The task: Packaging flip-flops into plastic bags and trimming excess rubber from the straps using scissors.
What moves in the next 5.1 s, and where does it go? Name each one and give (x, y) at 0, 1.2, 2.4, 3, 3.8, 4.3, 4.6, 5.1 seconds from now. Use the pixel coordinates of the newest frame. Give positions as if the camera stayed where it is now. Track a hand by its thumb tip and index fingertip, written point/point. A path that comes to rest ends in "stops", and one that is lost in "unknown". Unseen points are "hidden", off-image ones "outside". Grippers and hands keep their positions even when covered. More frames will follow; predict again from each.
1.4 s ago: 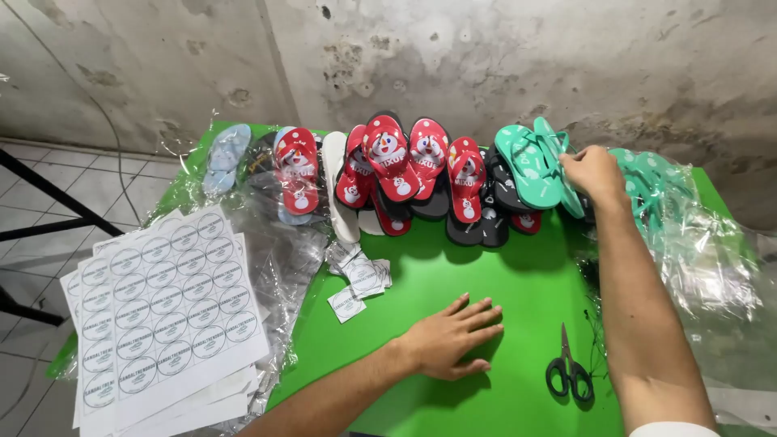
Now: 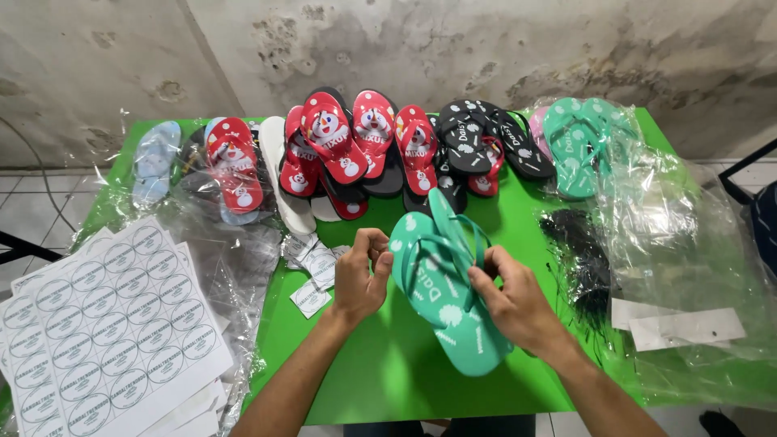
green Daisy flip-flop: (442, 297) (404, 311) (407, 312) (388, 306) (365, 294) (379, 297) (396, 294) (397, 306)
green Daisy flip-flop: (459, 257) (463, 313) stops
left hand: (390, 254)/(386, 244) (392, 277)/(405, 263) (403, 274)/(407, 256) (387, 257)/(410, 239) (382, 236)/(380, 243) (387, 242)/(390, 245) (389, 246)/(389, 236) (390, 263)/(393, 245)
right hand: (474, 275)/(473, 283) (455, 322)/(453, 292) (465, 270)/(463, 267) (466, 276)/(452, 258) (470, 264)/(457, 254) (464, 276)/(447, 255) (473, 275)/(449, 250) (461, 268)/(451, 252)

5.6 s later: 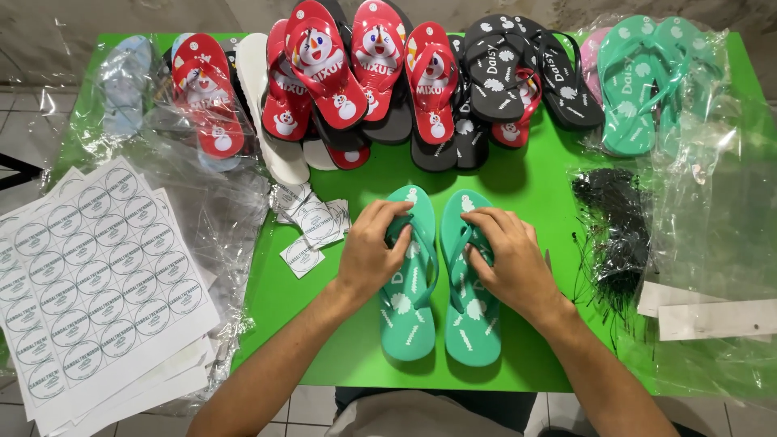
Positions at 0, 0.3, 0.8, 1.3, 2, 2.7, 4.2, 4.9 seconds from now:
thin black string tie: hidden hidden hidden hidden hidden hidden (496, 216) (531, 220)
left hand: (406, 226)/(414, 204) (414, 247)/(417, 201) (430, 272)/(424, 201) (428, 310)/(429, 201) (415, 250)/(423, 201) (419, 255)/(425, 200) (432, 260)/(426, 260) (428, 259)/(422, 260)
right hand: (470, 248)/(462, 218) (461, 257)/(461, 218) (469, 285)/(459, 214) (461, 308)/(463, 210) (420, 379)/(425, 361) (576, 274)/(577, 263) (502, 237)/(485, 199) (548, 223)/(540, 190)

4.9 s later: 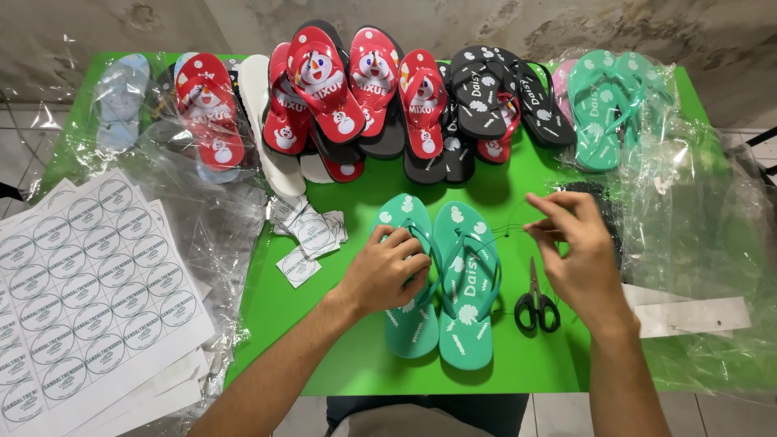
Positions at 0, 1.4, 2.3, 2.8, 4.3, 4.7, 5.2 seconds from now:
thin black string tie: (520, 227) (501, 253) (476, 256) (470, 270) (452, 263) (446, 267) (449, 268)
left hand: (425, 267)/(419, 268) (427, 267)/(425, 265) (429, 272)/(425, 260) (435, 269)/(425, 259) (443, 263)/(446, 263) stops
right hand: (535, 229)/(527, 199) (511, 265)/(503, 252) (484, 262)/(475, 258) (481, 285)/(469, 269) (460, 270)/(455, 252) (456, 272)/(450, 271) (456, 271)/(454, 271)

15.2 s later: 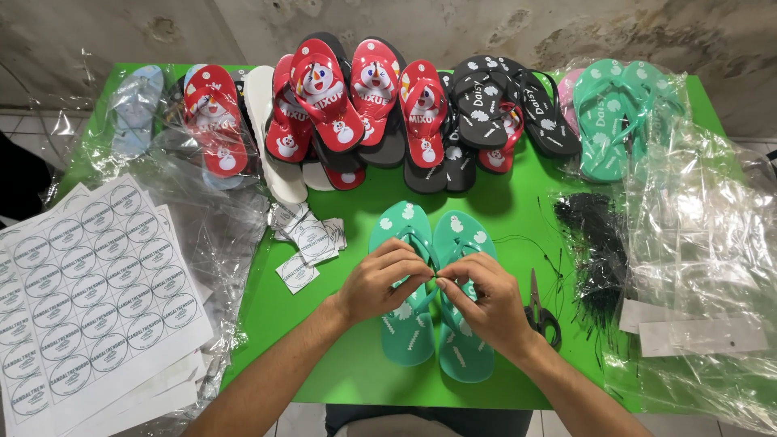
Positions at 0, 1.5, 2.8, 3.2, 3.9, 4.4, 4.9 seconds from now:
clear plastic bag: hidden hidden (518, 209) (445, 217) (434, 204) (429, 200) (426, 184)
left hand: (429, 272)/(431, 276) (427, 277)/(427, 276) (416, 279)/(427, 258) (373, 240)/(375, 198) (355, 252)/(352, 178) (363, 232)/(319, 161) (409, 259)/(412, 262)
right hand: (438, 277)/(439, 276) (452, 272)/(448, 262) (480, 294)/(480, 288) (429, 264)/(397, 247) (528, 244)/(524, 229) (512, 274)/(523, 220) (511, 257)/(521, 243)

